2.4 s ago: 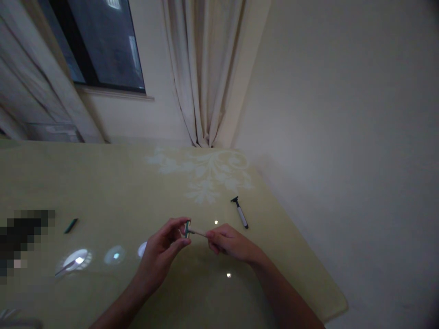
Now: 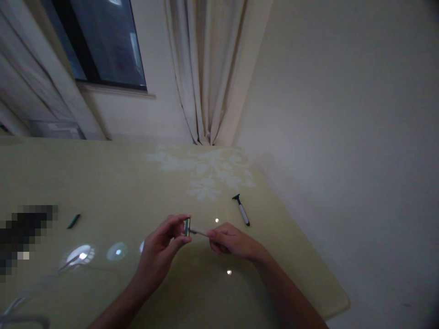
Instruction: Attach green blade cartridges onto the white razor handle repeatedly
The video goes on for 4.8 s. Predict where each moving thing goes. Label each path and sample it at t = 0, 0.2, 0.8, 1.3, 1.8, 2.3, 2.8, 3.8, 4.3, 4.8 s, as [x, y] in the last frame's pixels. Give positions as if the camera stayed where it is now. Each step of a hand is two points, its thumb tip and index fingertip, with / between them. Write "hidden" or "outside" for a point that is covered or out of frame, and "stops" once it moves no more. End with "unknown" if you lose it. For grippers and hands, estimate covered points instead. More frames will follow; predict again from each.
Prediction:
small toothbrush with dark bristles: [206, 236] [204, 241] [209, 228] [209, 227] [210, 225] [207, 231] [206, 235] [207, 235] [205, 237] [208, 233]
right hand: [207, 232]/[219, 254] [206, 234]/[219, 252] [208, 226]/[216, 248] [208, 225]/[214, 245] [209, 221]/[209, 243] [207, 227]/[211, 250] [207, 231]/[215, 254] [206, 233]/[218, 252] stops

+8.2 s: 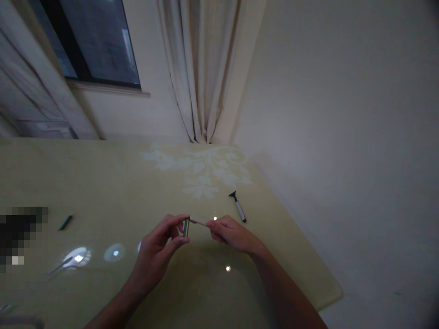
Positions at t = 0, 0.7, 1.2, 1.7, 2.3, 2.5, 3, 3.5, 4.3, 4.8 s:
green razor blade cartridge: [186, 228] [185, 227] [188, 228] [184, 225] [185, 221] [185, 219] [184, 218] [184, 218] [185, 220] [181, 215]
left hand: [186, 233]/[189, 218] [186, 232]/[189, 217] [187, 233]/[189, 218] [186, 232]/[187, 217] [186, 228]/[186, 213] [187, 226]/[186, 210] [186, 225]/[185, 211] [185, 224]/[186, 210] [187, 224]/[187, 210] [184, 222]/[184, 208]
right hand: [207, 222]/[221, 241] [207, 222]/[220, 242] [205, 224]/[219, 244] [205, 225]/[218, 246] [204, 222]/[214, 243] [206, 218]/[213, 240] [202, 221]/[209, 241] [204, 218]/[208, 240] [202, 218]/[203, 240] [204, 217]/[204, 239]

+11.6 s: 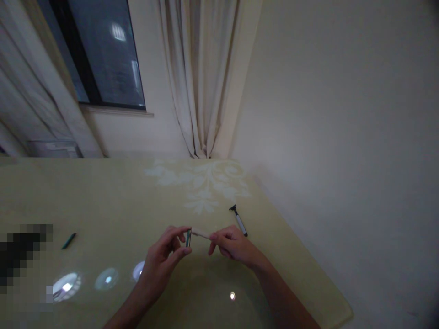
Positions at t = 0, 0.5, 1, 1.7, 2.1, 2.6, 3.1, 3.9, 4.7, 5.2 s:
green razor blade cartridge: [188, 239] [184, 235] [182, 233] [183, 230] [182, 233] stops
small toothbrush with dark bristles: [209, 239] [202, 249] [205, 241] [204, 238] [201, 240] [200, 240] [206, 233] [202, 241] [200, 247] [202, 245]
left hand: [188, 245]/[190, 230] [185, 242]/[187, 228] [183, 238]/[183, 224] [184, 236]/[184, 222] [183, 238]/[184, 223] stops

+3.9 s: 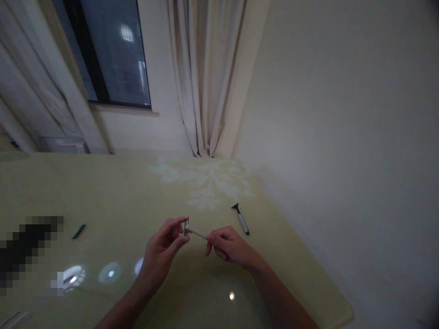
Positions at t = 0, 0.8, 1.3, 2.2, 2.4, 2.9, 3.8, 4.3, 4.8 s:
green razor blade cartridge: [186, 228] [186, 227] [185, 229] [185, 229] [187, 231] [187, 230] [189, 224] [193, 218] [228, 215]
small toothbrush with dark bristles: [204, 238] [203, 243] [204, 241] [203, 240] [208, 235] [204, 239] [208, 226] [230, 209] [253, 202]
left hand: [186, 233]/[187, 219] [187, 235]/[187, 220] [187, 236]/[188, 222] [187, 236]/[188, 221] [188, 236]/[189, 221] [188, 236]/[189, 222] [191, 229]/[191, 216] [197, 224]/[196, 213] [230, 215]/[227, 208]
right hand: [207, 234]/[207, 255] [208, 238]/[209, 258] [208, 238]/[214, 256] [209, 237]/[213, 254] [210, 235]/[215, 250] [209, 237]/[215, 254] [213, 226]/[216, 240] [236, 214]/[233, 224] [257, 205]/[250, 209]

